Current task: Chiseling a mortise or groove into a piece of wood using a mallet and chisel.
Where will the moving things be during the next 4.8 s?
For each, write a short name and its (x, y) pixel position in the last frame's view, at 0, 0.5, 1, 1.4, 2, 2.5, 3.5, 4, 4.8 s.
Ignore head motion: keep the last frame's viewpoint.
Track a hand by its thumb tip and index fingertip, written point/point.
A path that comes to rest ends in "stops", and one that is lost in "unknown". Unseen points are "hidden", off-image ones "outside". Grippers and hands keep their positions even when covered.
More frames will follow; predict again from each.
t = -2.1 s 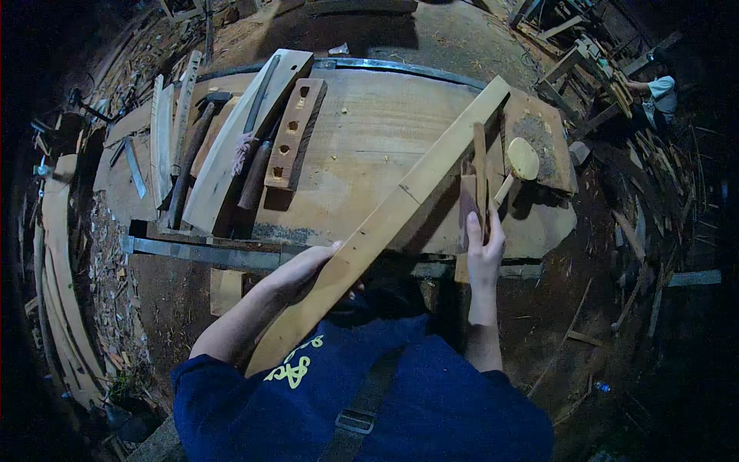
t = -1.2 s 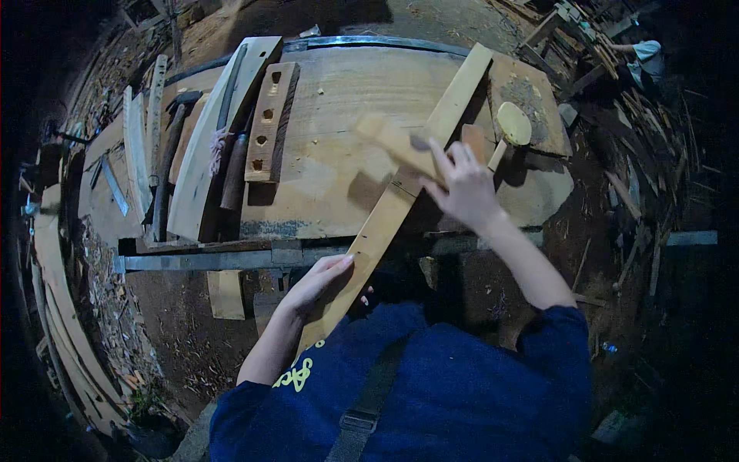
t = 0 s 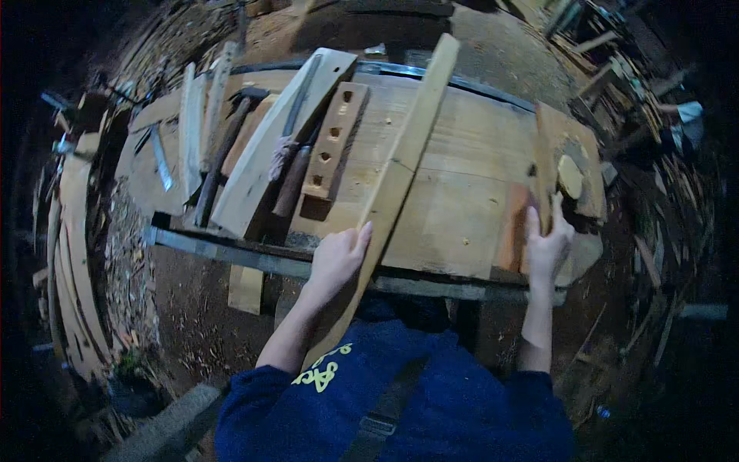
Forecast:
short light wooden strip: (544, 179) (547, 192) (542, 209) stops
wooden-handled chisel: (298, 164) (298, 164) (300, 181) (298, 188) (290, 192) (305, 200) (378, 105) (405, 81) (439, 68)
solid reddish wooden block: (514, 228) (514, 228) (514, 228) (512, 218) (511, 215) (513, 226) (508, 243) (509, 239) (652, 123)
left hand: (371, 229)/(354, 247) (301, 195)/(282, 192) (300, 222)/(286, 218) (297, 221)/(281, 218) (276, 228)/(286, 239) (242, 219)/(247, 217) (397, 74)/(393, 76) (435, 45)/(426, 64) (459, 76)/(445, 83)
right hand: (532, 212)/(556, 194) (537, 219)/(560, 202) (501, 225)/(530, 208) (508, 226)/(522, 210) (508, 225)/(521, 211) (492, 246)/(523, 222) (482, 271)/(513, 257) (483, 261)/(512, 251) (605, 150)/(644, 105)

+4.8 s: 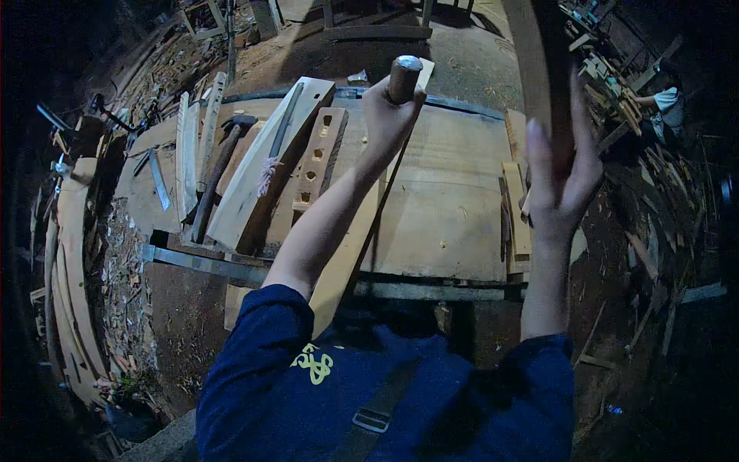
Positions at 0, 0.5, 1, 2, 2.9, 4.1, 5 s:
wooden-handled chisel: (403, 87) (403, 85) (405, 85) (408, 79) (421, 93) (426, 167) (428, 165)
solid reddish wooden block: (543, 75) (511, 46) (443, 62) (440, 51) (459, 195) (429, 174) (429, 174)
pale curved board with small holes: (263, 162) (263, 162) (263, 162) (263, 162) (263, 162) (274, 146) (230, 172)
metal file with pink cloth grip: (278, 139) (278, 139) (278, 139) (278, 139) (278, 139) (261, 129) (205, 171)
left hand: (419, 91)/(408, 99) (423, 90)/(410, 95) (424, 91)/(413, 94) (426, 87)/(416, 94) (429, 101)/(423, 98) (247, 159)/(233, 164) (293, 170)/(261, 146)
right hand: (540, 126)/(570, 76) (474, 63)/(474, 32) (456, 93)/(459, 52) (454, 80)/(457, 45) (460, 211)/(480, 186) (453, 151)/(453, 163) (460, 151)/(459, 164)

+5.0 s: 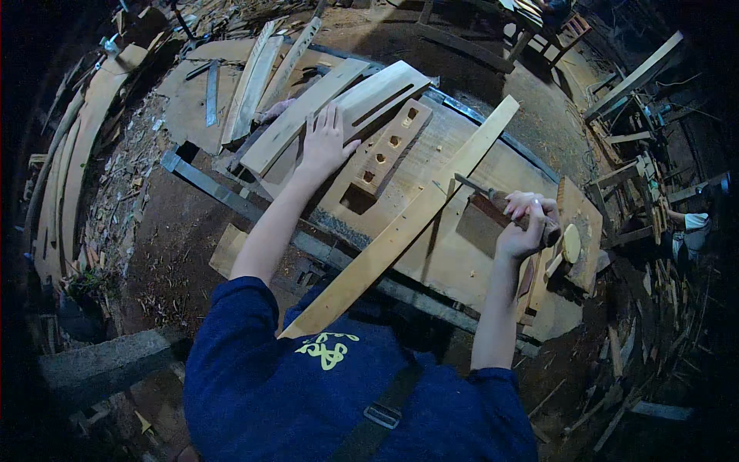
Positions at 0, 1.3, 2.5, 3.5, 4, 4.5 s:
wooden-handled chisel: (502, 201) (475, 238) (579, 323) (514, 259) (502, 254) (503, 250)
wide pale board with long slot: (358, 115) (362, 168) (439, 261) (425, 254) stops
left hand: (357, 143)/(336, 107) (340, 213)/(309, 127) (397, 297)/(412, 217) (407, 290)/(424, 217) stops
right hand: (535, 203)/(529, 213) (489, 236)/(491, 239) (628, 366)/(616, 362) (552, 274)/(550, 265) (539, 268)/(542, 270) (553, 239)/(549, 242)

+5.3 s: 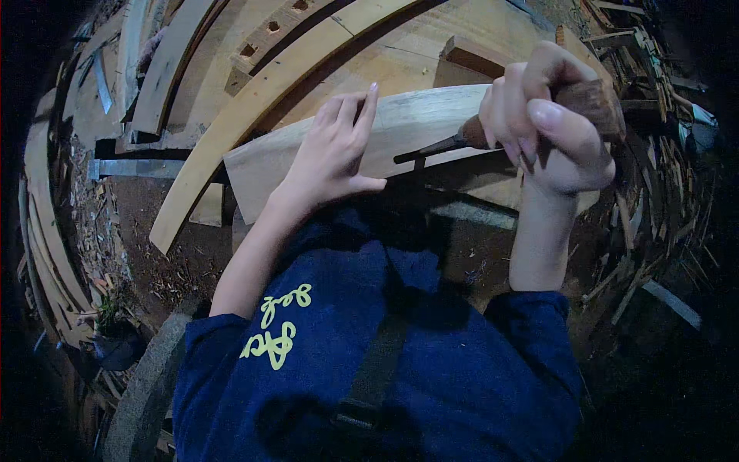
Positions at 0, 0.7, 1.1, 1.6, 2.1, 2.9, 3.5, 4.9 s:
wooden-handled chisel: (485, 131) (555, 206) (573, 234) (557, 215) (564, 224) (562, 211) (557, 223) (555, 189)
wide pale board with long slot: (387, 136) (380, 140) (352, 142) (369, 137) (267, 78) (126, 81) (119, 89) (119, 89)
left hand: (379, 184)/(375, 85) (385, 179)/(383, 92) (365, 185)/(347, 103) (366, 184)/(347, 105) (274, 141)/(220, 59) (147, 83)/(111, 95) (250, 229)/(374, 113) (294, 60)/(251, 35)
right hand: (551, 112)/(540, 116) (615, 257)/(616, 248) (624, 265)/(615, 264) (611, 247)/(601, 247) (615, 242)/(603, 242) (618, 225)/(607, 226) (598, 242)/(591, 240) (605, 160)/(593, 174)

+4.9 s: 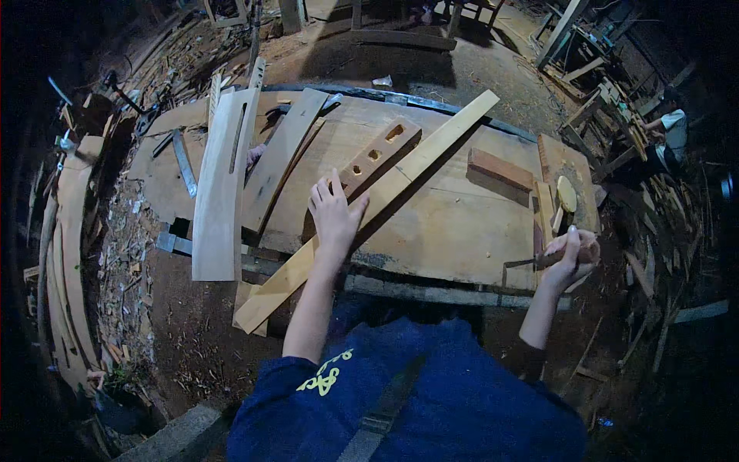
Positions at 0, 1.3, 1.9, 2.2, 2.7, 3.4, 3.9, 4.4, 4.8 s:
wooden-handled chisel: (550, 258) (562, 281) (544, 293) (534, 280) (546, 267) (543, 284) (559, 269) (548, 264) (549, 265)
brown block with mortise holes: (375, 158) (375, 158) (375, 158) (370, 160) (393, 166) (459, 220) (474, 224) stops
left hand: (367, 197)/(334, 172) (341, 213)/(321, 197) (354, 184)/(331, 173) (360, 186)/(336, 174) (362, 207)/(380, 181) (443, 265)/(436, 234) (450, 290)/(470, 267) (471, 297)/(481, 257) (485, 299)/(493, 266)
right hand: (575, 226)/(571, 238) (592, 275)/(584, 280) (561, 290)/(558, 291) (545, 263)/(545, 272) (576, 249)/(570, 259) (573, 281)/(568, 285) (585, 257)/(584, 252) (580, 259)/(573, 260) (581, 255)/(572, 262)

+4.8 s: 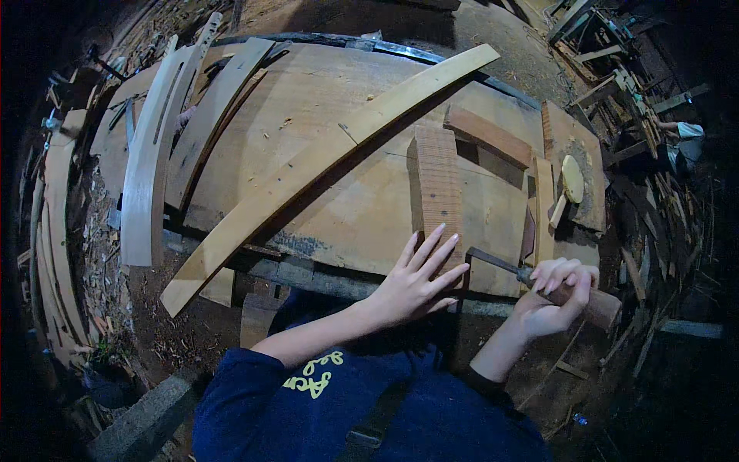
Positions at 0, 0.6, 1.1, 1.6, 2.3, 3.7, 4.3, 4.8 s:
wooden-handled chisel: (538, 281) (526, 262) (525, 272) (524, 288) (531, 288) (527, 288) (518, 295) (522, 288)
brown block with mortise holes: (436, 199) (436, 199) (436, 199) (444, 199) (293, 126) (283, 119) stops
left hand: (451, 303)/(465, 263) (423, 268)/(423, 228) (415, 198)/(410, 160) (474, 204)/(448, 130) (309, 114)/(306, 76) (261, 306)/(258, 303) (265, 305)/(263, 303) (266, 317)/(263, 314)
right hand: (586, 277)/(571, 281) (595, 273)/(574, 272) (585, 278)/(569, 279) (577, 304)/(561, 304) (575, 280)/(561, 282) (549, 261)/(544, 266) (519, 268)/(517, 276) (517, 258)/(517, 264)

